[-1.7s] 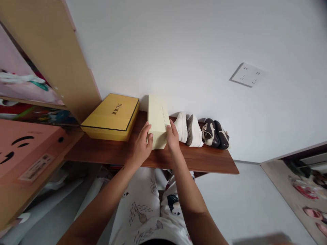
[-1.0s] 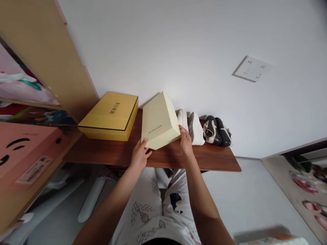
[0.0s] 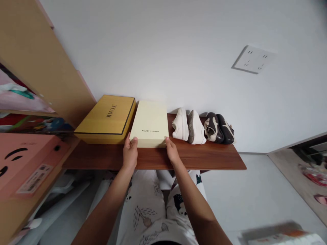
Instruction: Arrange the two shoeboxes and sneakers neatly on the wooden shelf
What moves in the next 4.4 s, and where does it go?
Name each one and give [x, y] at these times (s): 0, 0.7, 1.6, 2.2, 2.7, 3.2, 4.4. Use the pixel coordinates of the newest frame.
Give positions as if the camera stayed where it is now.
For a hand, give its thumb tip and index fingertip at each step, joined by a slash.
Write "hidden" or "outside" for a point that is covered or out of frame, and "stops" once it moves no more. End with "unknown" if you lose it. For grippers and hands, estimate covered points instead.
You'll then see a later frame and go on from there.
white sneaker: [196, 128] [196, 128] [194, 125] [193, 124] [190, 124] [190, 127] [190, 127]
left hand: [135, 138]/[132, 132] [154, 152]/[147, 143] [186, 139]/[181, 131] [180, 137]/[181, 130] [181, 138]/[183, 132] [211, 144]/[211, 133] [217, 142]/[218, 136]
right hand: [167, 139]/[162, 139] [201, 143]/[201, 140] unknown

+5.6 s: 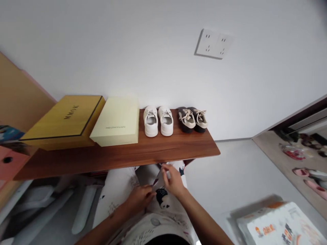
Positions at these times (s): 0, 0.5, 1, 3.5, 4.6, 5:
cream shoebox: [118, 120] [118, 120] [116, 121] [132, 122] stops
left hand: [154, 194]/[151, 200] [137, 176]/[136, 179] [109, 133]/[108, 138] [130, 160]/[125, 151] [58, 156]/[47, 159] [50, 132]/[48, 134]

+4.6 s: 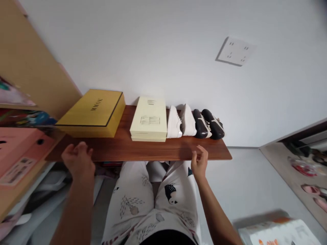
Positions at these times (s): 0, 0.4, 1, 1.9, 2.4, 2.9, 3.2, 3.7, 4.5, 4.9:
yellow shoebox with black trim: [93, 113] [95, 112] [105, 116] [108, 115] [108, 116] [104, 114] [102, 113] [104, 114] [102, 114] [93, 109]
left hand: [86, 142]/[77, 144] [79, 120]/[77, 122] [110, 143]/[111, 142] [93, 150]/[87, 143] [83, 124]/[91, 125] [73, 127]/[79, 126] [66, 128]/[74, 127] [71, 115]/[88, 117] [68, 117]/[88, 119] [62, 118]/[66, 118]
right hand: [195, 154]/[197, 148] [163, 181]/[160, 176] [151, 190]/[147, 188] [139, 185]/[136, 184] [105, 133]/[128, 126] [110, 132]/[128, 127] [111, 129]/[126, 127] [114, 119]/[131, 121] [115, 123]/[124, 123] [114, 123]/[122, 119]

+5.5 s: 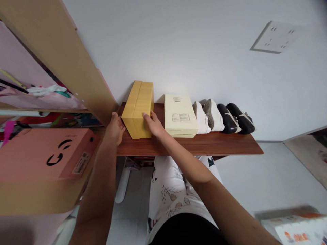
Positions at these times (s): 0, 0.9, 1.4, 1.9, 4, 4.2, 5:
cream shoebox: [180, 115] [180, 115] [180, 115] [180, 115] [177, 113] [179, 113] [173, 118]
yellow shoebox with black trim: [138, 109] [133, 111] [132, 116] [133, 112] stops
left hand: [114, 113]/[126, 114] [111, 122]/[110, 120] [113, 124]/[111, 122] [110, 119]/[108, 119] unknown
right hand: [144, 113]/[149, 110] [150, 117]/[145, 123] unknown

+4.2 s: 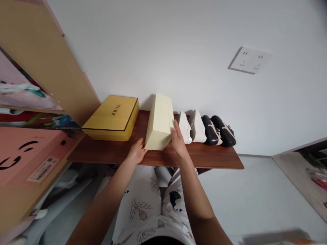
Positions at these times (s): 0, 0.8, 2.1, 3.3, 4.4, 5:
cream shoebox: [160, 122] [154, 127] [151, 121] stops
white sneaker: [184, 128] [184, 128] [184, 128] [179, 125] [175, 123] [175, 125]
white sneaker: [198, 127] [198, 127] [198, 127] [195, 124] [189, 125] [189, 127]
left hand: [145, 139]/[147, 139] [138, 135]/[135, 131] [183, 149]/[184, 139] [177, 140]/[179, 136] [177, 137]/[176, 132] [187, 136]/[187, 128]
right hand: [173, 128]/[174, 120] [166, 140]/[163, 138] [202, 143]/[202, 140] [191, 134]/[196, 130] [189, 139]/[189, 133] [202, 136]/[203, 130]

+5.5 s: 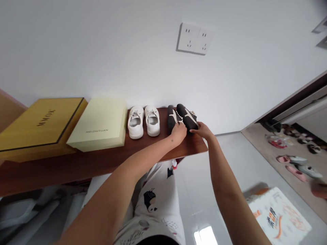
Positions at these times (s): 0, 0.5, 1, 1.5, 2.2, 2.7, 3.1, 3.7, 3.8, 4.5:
yellow shoebox with black trim: [42, 128] [42, 128] [42, 128] [42, 128] [42, 128] [37, 129] outside [29, 135] [18, 138] [18, 138]
black sneaker with beige laces: [188, 117] [187, 115] [184, 115] [183, 114] [182, 121] stops
left hand: [184, 131]/[183, 130] [173, 133]/[173, 127] [174, 131]/[174, 127] [175, 134]/[175, 127] [131, 220]/[134, 224] [16, 139]/[22, 150] [26, 152]/[15, 153] [52, 163]/[51, 158] [68, 154]/[68, 149] [99, 152]/[83, 132]
right hand: [191, 131]/[195, 126] [187, 131]/[189, 124] [185, 131]/[186, 124] [181, 127]/[182, 121] [141, 194]/[141, 192] [130, 201]/[132, 201] [131, 201]/[132, 200] [130, 193]/[128, 194] [127, 170]/[126, 170] [120, 146]/[118, 145]

